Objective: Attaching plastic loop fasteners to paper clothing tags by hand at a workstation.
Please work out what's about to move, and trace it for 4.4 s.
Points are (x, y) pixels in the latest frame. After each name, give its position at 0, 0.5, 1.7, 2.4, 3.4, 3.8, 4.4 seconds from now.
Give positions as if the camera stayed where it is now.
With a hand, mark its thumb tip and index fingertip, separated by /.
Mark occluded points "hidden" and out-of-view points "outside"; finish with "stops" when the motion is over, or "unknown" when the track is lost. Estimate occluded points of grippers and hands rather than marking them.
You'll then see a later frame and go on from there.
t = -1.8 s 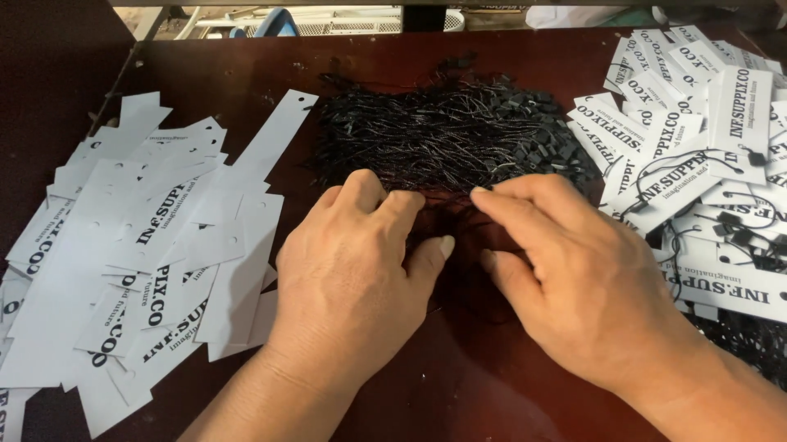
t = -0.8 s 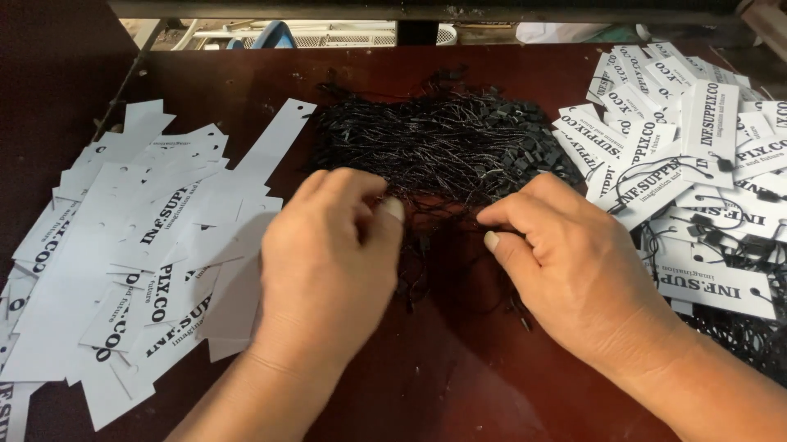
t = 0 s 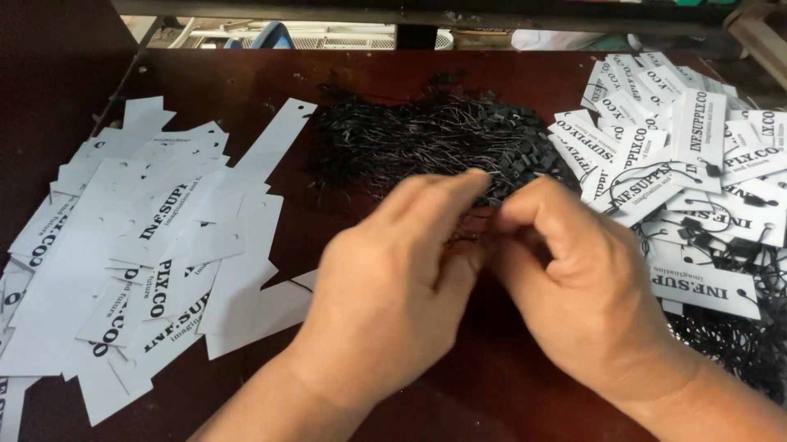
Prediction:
black loop fastener: (486, 239) (549, 201) (490, 229) (475, 236) (470, 240) (475, 241) (481, 242)
left hand: (465, 248)/(476, 176) (454, 217)/(457, 219) (448, 224)/(452, 226) (456, 242)/(447, 252) (452, 256)/(460, 229) (469, 256)/(485, 206) (475, 260)/(466, 204)
right hand: (502, 242)/(501, 242) (618, 180)/(626, 159) (522, 229)/(515, 232) (476, 273)/(479, 220) (471, 268)/(476, 234) (474, 279)/(476, 273) (481, 269)/(493, 265)

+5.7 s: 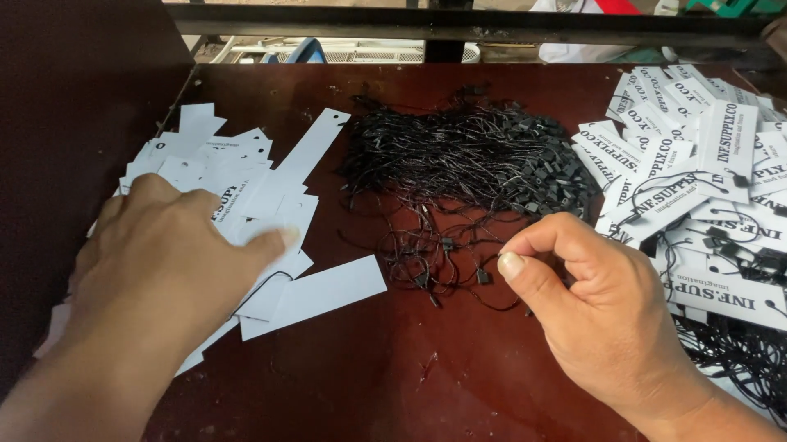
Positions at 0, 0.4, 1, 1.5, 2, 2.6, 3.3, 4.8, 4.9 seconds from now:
heap of unstrung white tags: (191, 233) (196, 235) (184, 244) (198, 235) (201, 234) (200, 240) (211, 242) stops
left hand: (284, 228)/(210, 210) (286, 264)/(217, 219) (255, 254)/(245, 262) (250, 228)/(212, 220) (243, 223)/(201, 206) (240, 265)/(215, 226) (218, 192)/(204, 170) (174, 212)/(178, 175) (185, 202)/(179, 172)

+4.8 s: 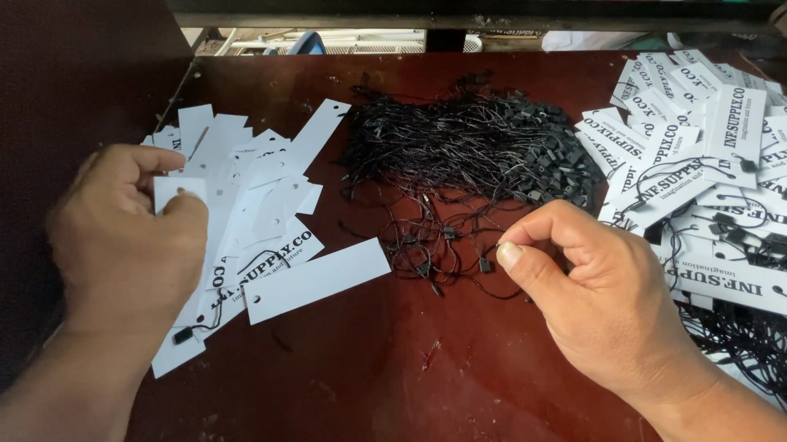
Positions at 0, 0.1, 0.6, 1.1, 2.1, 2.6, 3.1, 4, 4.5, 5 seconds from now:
white printed paper tag: (180, 239) (183, 245) (185, 243) (199, 200) (297, 210) (342, 251) (459, 304) (494, 303) (489, 307) (486, 311)
black loop fastener: (502, 244) (501, 243) (499, 244) (498, 243) (497, 243) (497, 242) (511, 233) (532, 220) (526, 225) (515, 230)
left hand: (176, 203)/(179, 167) (186, 193)/(179, 163) (149, 151)/(150, 162) (182, 110)/(155, 99) (244, 132)/(225, 174) (329, 163)/(303, 187) (485, 213)/(477, 220) (532, 212)/(540, 227) (509, 220)/(538, 241) (503, 223)/(524, 248)
right hand: (511, 252)/(511, 265) (509, 250)/(510, 264) (509, 254)/(509, 267) (507, 251)/(507, 262) (505, 253)/(506, 264) (505, 250)/(506, 261) (519, 243)/(524, 247) (524, 233)/(524, 251) (520, 233)/(523, 246) (519, 241)/(520, 250)

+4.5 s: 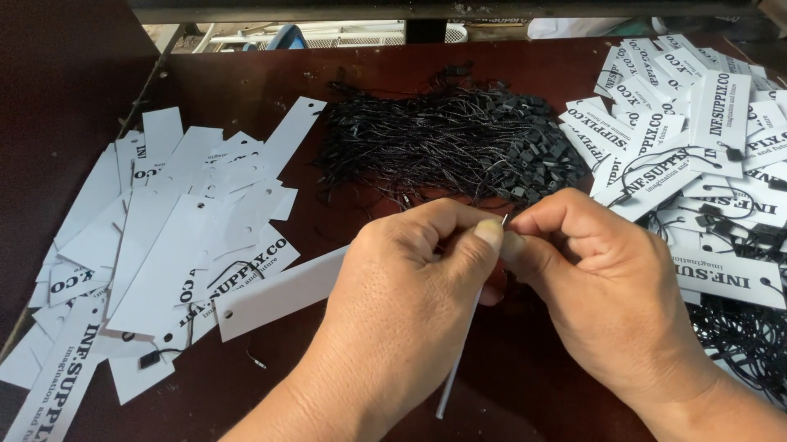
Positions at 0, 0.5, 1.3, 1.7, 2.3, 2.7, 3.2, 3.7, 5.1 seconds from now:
white printed paper tag: (470, 322) (468, 325) (547, 323) (550, 321) (573, 209) (578, 164) (577, 162) (614, 148) (607, 132)
black loop fastener: (509, 228) (497, 235) (494, 235) (488, 241) (478, 250) (496, 251) (511, 259) (501, 244) (510, 257)
left hand: (489, 228)/(520, 249) (483, 231)/(506, 256) (484, 231)/(478, 256) (466, 226)/(460, 257) (464, 232)/(456, 267) (475, 248)/(461, 272) (492, 232)/(502, 258) (468, 285)/(469, 304) (469, 310)/(466, 326)
right hand: (503, 237)/(507, 251) (502, 245)/(504, 255) (502, 243)/(491, 266) (503, 276)/(476, 278) (497, 269)/(480, 248) (528, 232)/(566, 288) (512, 228)/(533, 289) (548, 213)/(541, 250) (539, 213)/(534, 228)

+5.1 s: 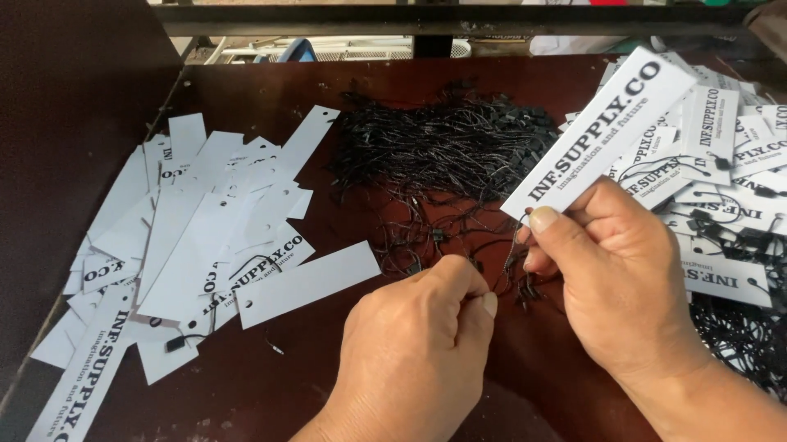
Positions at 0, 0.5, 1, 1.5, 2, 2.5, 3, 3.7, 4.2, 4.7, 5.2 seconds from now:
white printed paper tag: (598, 138) (595, 143) (658, 126) (737, 110) outside (679, 126) stops
black loop fastener: (510, 252) (500, 243) (518, 237) (582, 226) (688, 184) (636, 174) stops
black loop fastener: hidden hidden hidden hidden hidden hidden hidden hidden (494, 263) (476, 265) (495, 245)
left hand: (473, 300)/(470, 315) (475, 295)/(466, 313) (457, 280)/(455, 270) (471, 288)/(474, 266) (478, 284)/(476, 268) (464, 284)/(470, 271) (465, 282)/(472, 275) (464, 290)/(471, 280) (467, 289)/(475, 281) (469, 290)/(468, 296) (495, 256)/(489, 249)
right hand: (538, 213)/(533, 226) (539, 216)/(529, 230) (582, 195)/(591, 208) (652, 196)/(677, 201) (757, 134)/outside (723, 133)/(722, 124) (730, 157)/(732, 139) (653, 199)/(649, 175) (531, 263)/(518, 247) (481, 266)/(474, 248) (504, 242)/(507, 252)

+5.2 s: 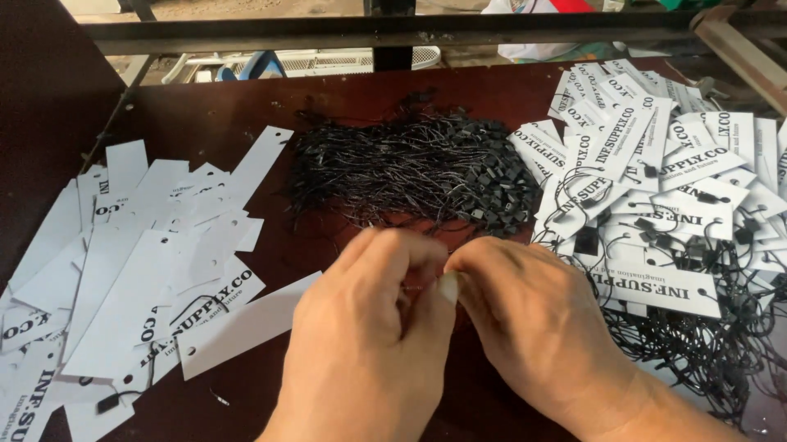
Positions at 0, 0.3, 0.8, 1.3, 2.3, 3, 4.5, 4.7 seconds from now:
black loop fastener: (443, 276) (497, 243) (539, 227) (552, 228) (464, 288) (463, 297) stops
white paper tag with blank face: (248, 327) (248, 327) (248, 327) (248, 327) (248, 327) (248, 327) (278, 339) (281, 337)
left hand: (443, 287)/(437, 281) (464, 264)/(498, 236) (348, 234)/(362, 246) (306, 255)/(315, 269) (448, 279)/(453, 241) (337, 247)/(288, 237) (284, 323)/(276, 250) (275, 311)/(288, 255)
right hand: (453, 272)/(456, 282) (505, 272)/(484, 258) (578, 212)/(568, 198) (588, 209)/(578, 195) (457, 303)/(465, 297) (469, 278)/(470, 287) (473, 273)/(474, 279) (474, 272)/(474, 279)

